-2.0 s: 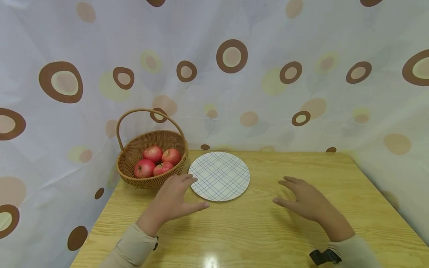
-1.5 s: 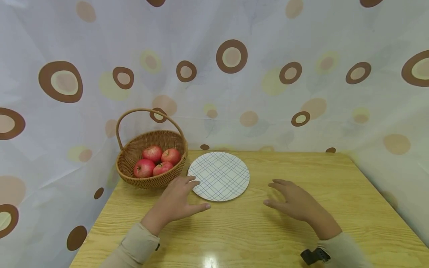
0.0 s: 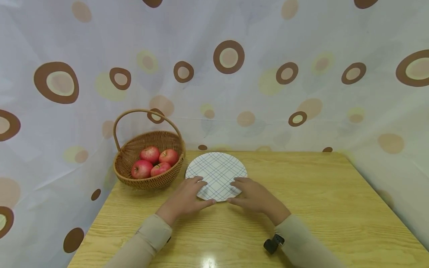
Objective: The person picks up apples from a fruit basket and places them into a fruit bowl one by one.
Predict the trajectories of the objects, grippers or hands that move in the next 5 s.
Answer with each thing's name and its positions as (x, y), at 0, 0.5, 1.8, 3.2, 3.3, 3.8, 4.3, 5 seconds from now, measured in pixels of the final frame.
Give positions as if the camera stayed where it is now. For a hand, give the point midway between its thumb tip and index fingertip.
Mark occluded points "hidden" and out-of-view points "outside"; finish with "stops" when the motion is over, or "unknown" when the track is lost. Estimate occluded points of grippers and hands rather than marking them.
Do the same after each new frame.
round white plate with blue grid pattern: (217, 176) (217, 176) (217, 176) (232, 186) (233, 187) (241, 191) (246, 195) (255, 199)
left hand: (216, 190) (218, 187) (218, 186) (234, 196) (235, 197) (243, 202) unknown

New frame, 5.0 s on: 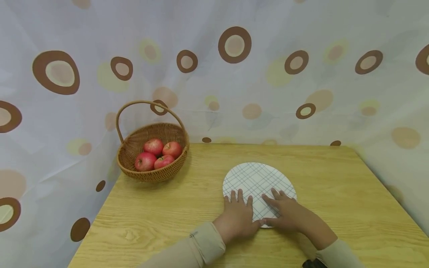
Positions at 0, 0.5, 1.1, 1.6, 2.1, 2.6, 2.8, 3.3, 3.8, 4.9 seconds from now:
round white plate with blue grid pattern: (259, 194) (269, 197) (277, 201) (284, 205) (288, 209) stops
right hand: (264, 205) (273, 209) (282, 212) (288, 216) (293, 220) (294, 219) (295, 214) (287, 204) (280, 194) (259, 191)

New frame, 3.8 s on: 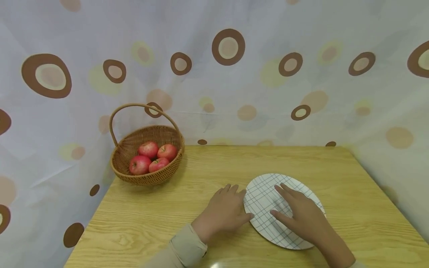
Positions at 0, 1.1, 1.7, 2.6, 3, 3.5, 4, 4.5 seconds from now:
left hand: (253, 200) (216, 196) (202, 190) (183, 184) (174, 181) (162, 174) (144, 166) (132, 160)
right hand: (275, 196) (254, 193) (240, 188) (219, 182) (212, 180) (202, 178) (195, 175) (190, 171)

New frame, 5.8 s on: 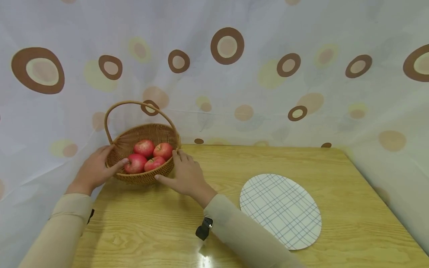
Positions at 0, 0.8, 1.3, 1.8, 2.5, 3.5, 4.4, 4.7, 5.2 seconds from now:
wicker basket with handle: (143, 154) (143, 153) (144, 153) (144, 154) (149, 155) (165, 160) (184, 173) (190, 177) (197, 185)
red apple: (155, 164) (155, 164) (155, 165) (158, 168) (163, 170) (178, 175) (198, 189) (204, 194) (212, 202)
left hand: (129, 152) (132, 150) (132, 150) (132, 160) (136, 167) (151, 171) (169, 185) (174, 190) (181, 199)
right hand: (172, 161) (168, 158) (167, 158) (169, 161) (175, 163) (190, 168) (211, 182) (217, 188) (226, 197)

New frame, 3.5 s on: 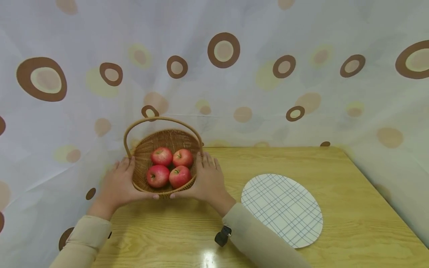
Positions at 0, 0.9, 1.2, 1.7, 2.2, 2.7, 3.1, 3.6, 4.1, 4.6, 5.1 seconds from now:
wicker basket with handle: (166, 162) (186, 174) (191, 178) (199, 186) (203, 192) stops
red apple: (180, 177) (199, 190) (206, 194) (214, 202) (218, 208) stops
left hand: (152, 174) (170, 187) (176, 192) (183, 200) (187, 207) (187, 208) (187, 205) (186, 201) (188, 199) (189, 202) (189, 205)
right hand: (191, 170) (213, 183) (219, 188) (227, 197) (233, 204) (234, 205) (235, 202) (238, 198) (238, 197) (230, 198) (220, 200)

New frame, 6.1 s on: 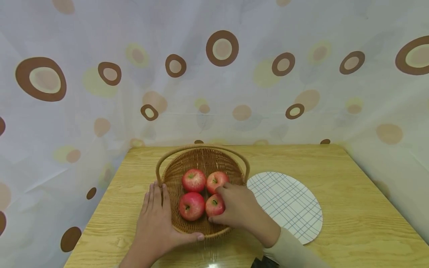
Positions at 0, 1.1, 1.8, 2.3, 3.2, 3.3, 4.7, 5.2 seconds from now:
red apple: (216, 207) (214, 209) (213, 202) (222, 198) (235, 196) (237, 196) (269, 183) (280, 181)
right hand: (218, 203) (219, 210) (215, 200) (221, 194) (234, 193) (235, 193) (267, 180) (279, 177)

